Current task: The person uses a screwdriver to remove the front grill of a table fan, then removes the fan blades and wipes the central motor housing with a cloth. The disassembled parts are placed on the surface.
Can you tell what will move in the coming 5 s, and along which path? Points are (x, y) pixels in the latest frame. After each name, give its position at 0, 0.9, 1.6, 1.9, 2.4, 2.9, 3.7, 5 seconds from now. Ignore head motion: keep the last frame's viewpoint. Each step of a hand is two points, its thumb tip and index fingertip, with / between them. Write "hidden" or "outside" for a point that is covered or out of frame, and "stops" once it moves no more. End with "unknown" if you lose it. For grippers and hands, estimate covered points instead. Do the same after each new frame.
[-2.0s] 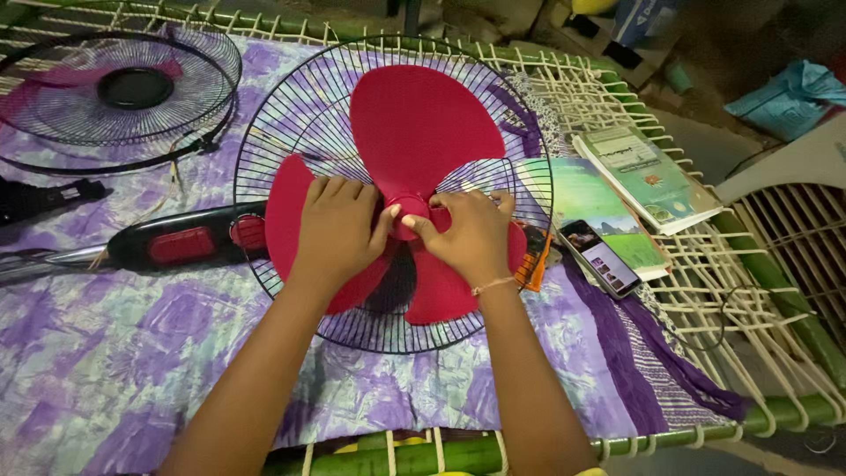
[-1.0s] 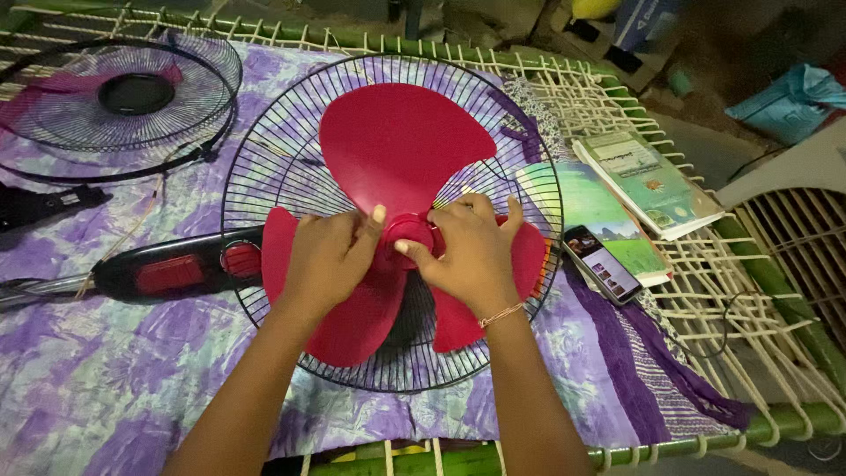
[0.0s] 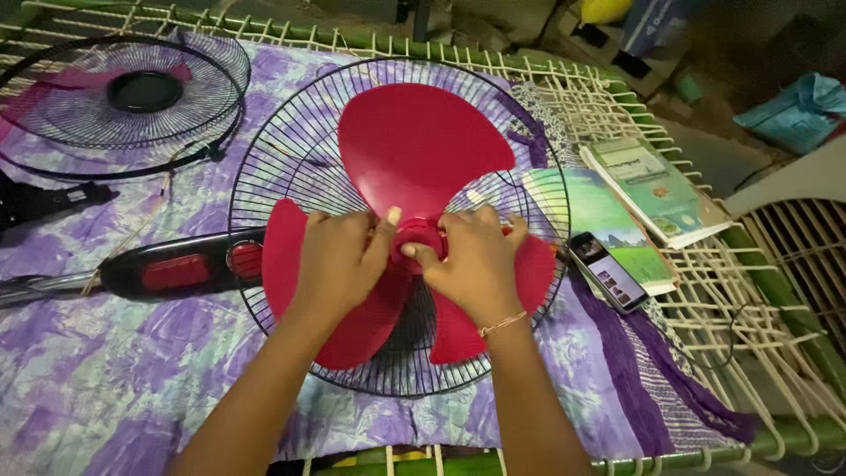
red three-blade fan propeller: (418, 243) (411, 247) (420, 253) (376, 236) (69, 120) (127, 170) (112, 118) (112, 118)
left hand: (395, 215)/(371, 250) (396, 244)/(381, 237) (405, 250)/(384, 242) (378, 228)/(345, 222) (50, 140)/(103, 178) (116, 165)/(150, 170) (185, 188)/(176, 171) (372, 274)/(361, 230)
right hand: (405, 251)/(435, 238) (419, 238)/(438, 227) (438, 234)/(448, 230) (501, 213)/(507, 199) (497, 202)/(510, 174) (471, 203)/(483, 181) (440, 213)/(453, 193) (389, 234)/(423, 210)

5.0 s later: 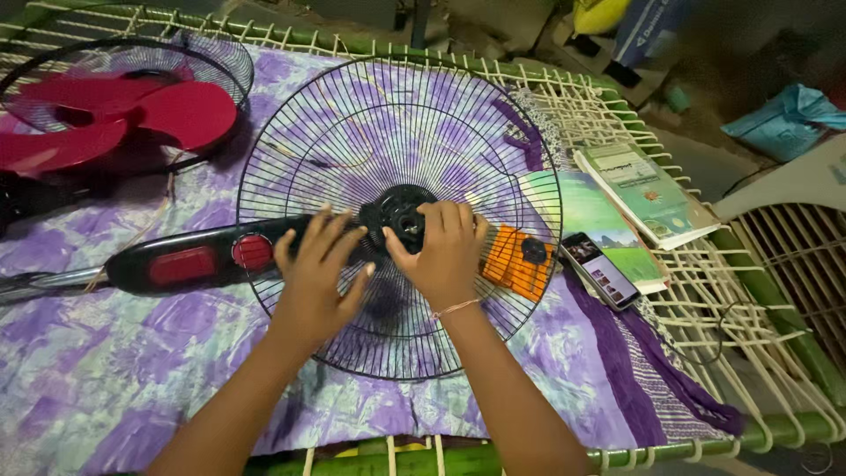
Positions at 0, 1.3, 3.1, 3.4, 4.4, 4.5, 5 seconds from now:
beige cleaning cloth: hidden hidden (435, 246) (397, 229) (390, 219) stops
black fan body with rear wire grill: (402, 221) (402, 224) (403, 216) (401, 213) (394, 204) (392, 203) (395, 211)
left hand: (370, 270)/(360, 227) (380, 293)/(375, 239) (384, 270)/(372, 223) (371, 255)/(365, 233) (372, 250)/(365, 231) (373, 251)/(365, 232) (372, 256)/(370, 237)
right hand: (388, 232)/(421, 209) (413, 246)/(392, 217) (464, 232)/(464, 211) (409, 258)/(417, 197) (388, 239)/(408, 193) (390, 241)/(410, 192) (407, 244)/(408, 189)

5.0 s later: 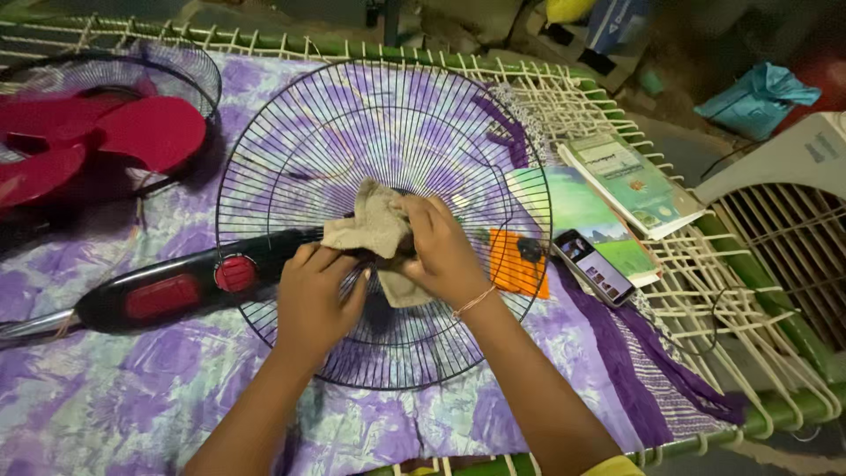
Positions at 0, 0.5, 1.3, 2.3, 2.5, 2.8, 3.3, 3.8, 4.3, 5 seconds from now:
beige cleaning cloth: (379, 235) (377, 238) (478, 232) (434, 308) (401, 291) (383, 261) (399, 238) (396, 240) (389, 238) (386, 233)
left hand: (364, 276)/(361, 256) (365, 277)/(362, 260) (373, 281)/(371, 261) (364, 313)/(371, 296) (344, 292)/(348, 278) (367, 279)/(358, 232) (368, 256)/(388, 196) (366, 251)/(379, 200) (368, 245)/(365, 209) (368, 239)/(351, 208)
right hand: (400, 260)/(399, 202) (415, 251)/(381, 217) (502, 236)/(491, 215) (482, 264)/(494, 286) (447, 255)/(461, 271) (409, 258)/(428, 244) (395, 259)/(426, 233) (383, 267)/(415, 235) (394, 272)/(411, 237) (416, 246)/(404, 227)

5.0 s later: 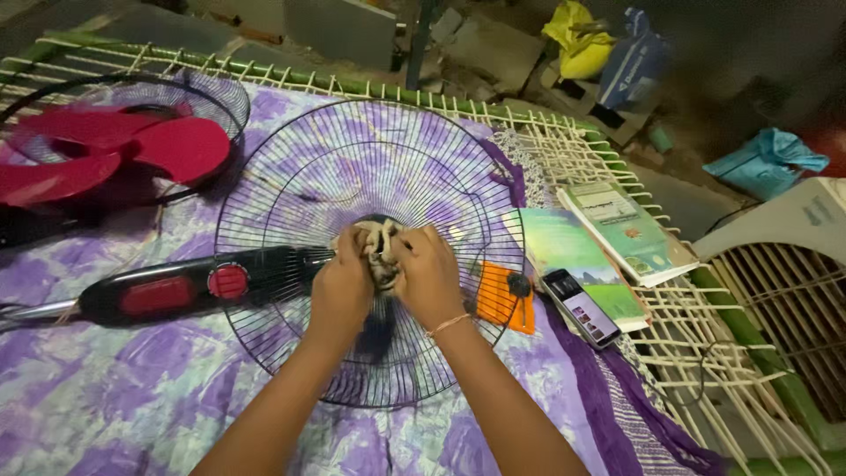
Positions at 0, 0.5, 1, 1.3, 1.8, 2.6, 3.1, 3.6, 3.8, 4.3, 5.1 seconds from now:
beige cleaning cloth: (379, 251) (380, 253) (393, 304) (373, 331) (352, 305) (202, 229) (215, 248) (197, 275) (152, 239) (188, 203) (351, 284)
left hand: (363, 256)/(350, 227) (365, 251)/(350, 230) (365, 264)/(360, 245) (340, 292)/(350, 256) (345, 278)/(354, 222) (150, 220)/(170, 198) (178, 203)/(178, 170) (141, 223)/(157, 218) (59, 206)/(130, 165) (149, 231)/(167, 239) (346, 278)/(345, 241)
right hand: (405, 265)/(395, 247) (403, 256)/(388, 241) (404, 317)/(420, 305) (387, 347)/(405, 329) (408, 283)/(419, 286) (403, 286)/(416, 291) (401, 286)/(415, 292) stops

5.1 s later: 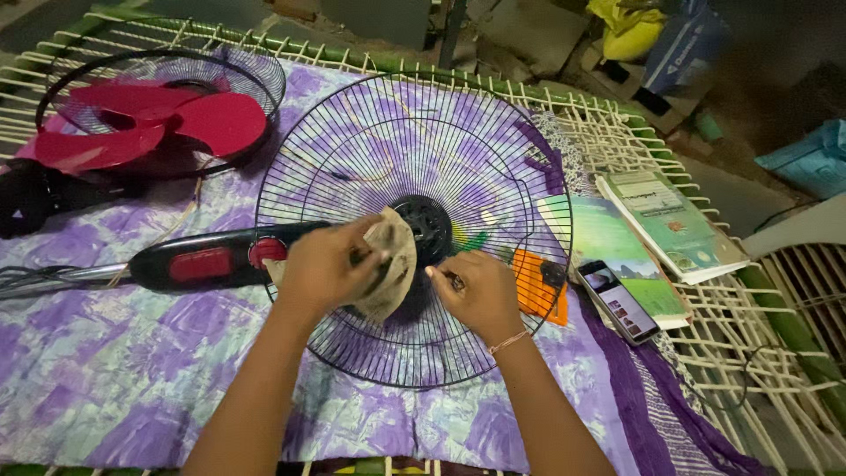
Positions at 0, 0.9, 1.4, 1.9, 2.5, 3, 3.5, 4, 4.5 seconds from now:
beige cleaning cloth: (381, 264) (246, 245) (371, 245) (377, 252) (380, 254) (376, 271) (371, 276) (388, 279) (401, 275)
left hand: (377, 259)/(376, 220) (237, 192)/(255, 169) (387, 246)/(399, 211) (393, 257)/(414, 203) (428, 262)/(429, 195) (403, 258)/(430, 215) (414, 265)/(420, 223) (436, 249)/(398, 221) (426, 244)/(400, 230)

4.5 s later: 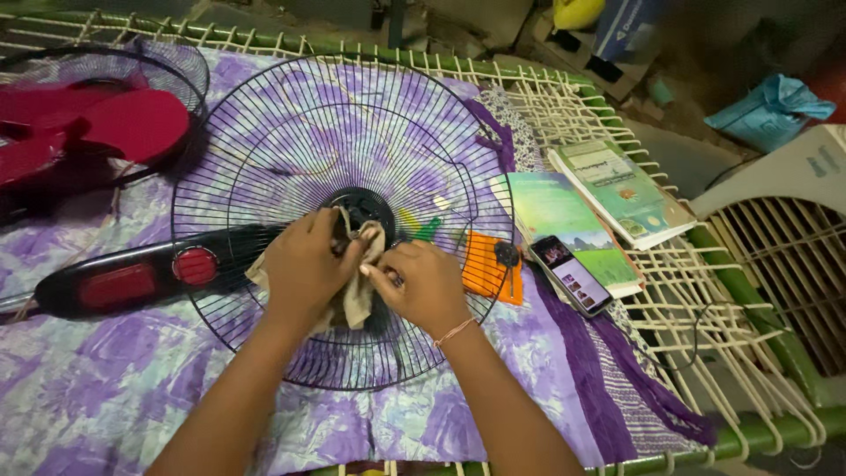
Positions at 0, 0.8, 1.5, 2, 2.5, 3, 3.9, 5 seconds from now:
beige cleaning cloth: (342, 274) (369, 301) (347, 290) (346, 299) (349, 306) (360, 308) (350, 287) (343, 318)
left hand: (367, 238)/(336, 226) (327, 299)/(300, 299) (326, 229)/(322, 212) (324, 237)/(339, 203) (330, 240)/(333, 215) (333, 251)/(332, 231) (327, 223)/(354, 190) (323, 259)/(333, 246)
right hand: (366, 274)/(387, 273) (408, 263)/(415, 247) (372, 249)/(376, 232) (375, 254)/(374, 228) (373, 250)/(370, 221) (379, 239)/(377, 218) (376, 233)/(385, 229) (359, 247)/(383, 229)

